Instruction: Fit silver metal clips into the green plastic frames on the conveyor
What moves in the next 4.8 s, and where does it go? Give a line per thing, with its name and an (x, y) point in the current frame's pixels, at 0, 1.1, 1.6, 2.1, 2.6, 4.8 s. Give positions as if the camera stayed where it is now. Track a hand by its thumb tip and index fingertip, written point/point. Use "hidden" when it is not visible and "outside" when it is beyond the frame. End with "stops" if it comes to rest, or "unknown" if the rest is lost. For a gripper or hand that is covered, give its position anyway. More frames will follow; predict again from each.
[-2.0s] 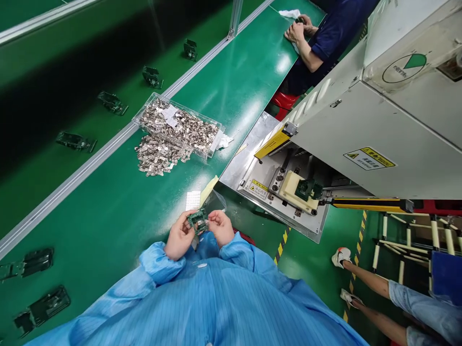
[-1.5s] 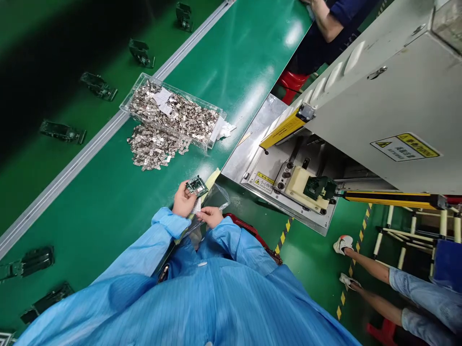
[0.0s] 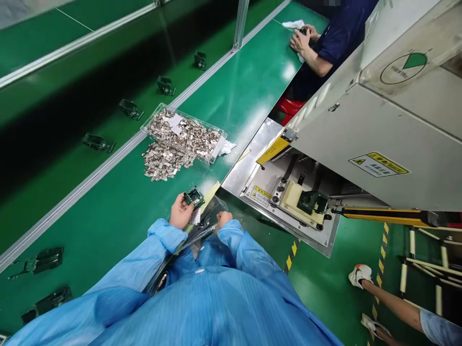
green plastic frame: (193, 198) (214, 208) (261, 214) (419, 266) (353, 211) hidden
green plastic frame: (312, 202) (312, 202) (312, 202) (313, 201) (234, 208) (75, 165)
left hand: (198, 202)/(191, 195) (216, 216)/(212, 202) (244, 218)/(244, 204) (322, 216)/(325, 192) (241, 216)/(240, 199) (40, 186)/(6, 186)
right hand: (212, 214)/(214, 218) (220, 211)/(220, 215) (247, 228)/(262, 201) (343, 249)/(365, 243) (312, 212)/(322, 197) (179, 164)/(182, 167)

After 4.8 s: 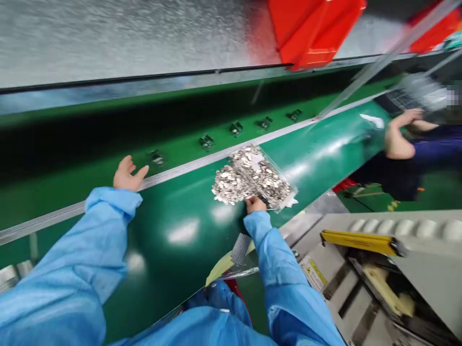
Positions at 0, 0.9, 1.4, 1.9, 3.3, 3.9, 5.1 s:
green plastic frame: hidden (147, 231) (177, 231) (199, 237) (288, 306) (296, 308) (251, 240)
left hand: (146, 169)/(127, 158) (157, 239)/(137, 216) (173, 250)/(164, 228) (196, 247)/(198, 223) (287, 313)/(282, 289) (291, 315)/(290, 292) (253, 249)/(244, 233)
right hand: (244, 198)/(246, 202) (246, 248)/(248, 246) (248, 259)/(248, 257) (236, 273)/(237, 272) (290, 308)/(289, 311) (300, 311)/(295, 306) (240, 261)/(236, 267)

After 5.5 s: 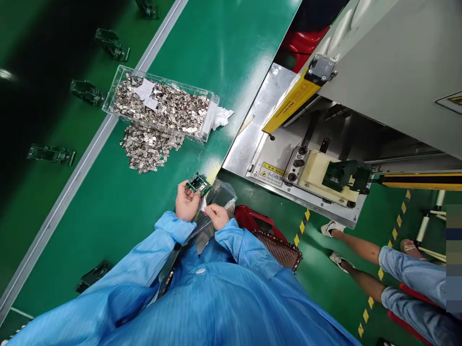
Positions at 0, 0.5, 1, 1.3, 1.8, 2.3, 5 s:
green plastic frame: (345, 176) (345, 176) (345, 176) (345, 176) (345, 176) (345, 176) (249, 179)
green plastic frame: (197, 184) (196, 185) (176, 207) (170, 215) (181, 217) (195, 221) hidden
left hand: (202, 191)/(190, 182) (201, 192)/(189, 183) (181, 221)/(167, 204) (177, 226)/(160, 211) (179, 233)/(166, 216) (195, 237)/(180, 218) (253, 179)/(257, 179)
right hand: (203, 207)/(203, 215) (212, 205)/(214, 211) (191, 218)/(188, 214) (182, 223)/(174, 219) (181, 221)/(182, 224) (195, 223)/(215, 201) unknown

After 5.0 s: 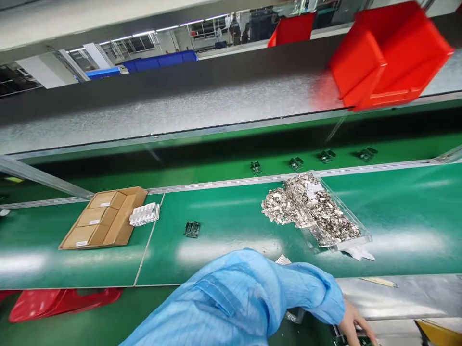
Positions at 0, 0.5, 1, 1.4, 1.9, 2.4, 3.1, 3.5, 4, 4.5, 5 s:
green plastic frame: (348, 337) (319, 265) (227, 169) (234, 168) stops
green plastic frame: (192, 230) (192, 230) (192, 230) (192, 230) (191, 227) (244, 225) (299, 264) (309, 283) (315, 301) (313, 303) (310, 309)
small silver metal clip: hidden hidden hidden hidden hidden (265, 238) (307, 306) (327, 320) hidden hidden hidden
left hand: outside (314, 273)/(320, 254) (232, 170)/(223, 161) (183, 216)/(174, 202) (192, 233)/(190, 219) (250, 238)/(243, 223) (316, 304)/(290, 267) (317, 312)/(303, 267) (316, 318)/(314, 287) (314, 323)/(309, 287) (309, 323)/(307, 294)

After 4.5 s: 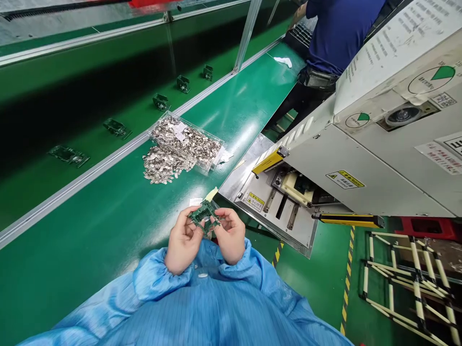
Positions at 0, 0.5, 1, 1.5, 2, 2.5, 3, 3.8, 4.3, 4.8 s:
green plastic frame: hidden (298, 208) (298, 208) (298, 208) (298, 208) (298, 208) (298, 208) (298, 208) (297, 207) (233, 213)
green plastic frame: (205, 215) (207, 220) (188, 217) (201, 201) (200, 201) (200, 206) (218, 216) (253, 229) (323, 255) (298, 210)
left hand: (208, 226)/(199, 209) (209, 228)/(202, 213) (194, 222)/(183, 215) (204, 208)/(199, 200) (204, 207)/(197, 200) (204, 211)/(197, 202) (218, 223)/(213, 209) (246, 231)/(247, 216) (308, 224)/(313, 200) (240, 220)/(238, 204)
right hand: (212, 219)/(215, 214) (212, 220)/(216, 221) (215, 218)/(214, 219) (196, 218)/(198, 224) (200, 223)/(197, 228) (215, 219)/(212, 221) (224, 220)/(222, 218) (250, 242)/(265, 214) (320, 263)/(336, 257) (295, 216)/(307, 204)

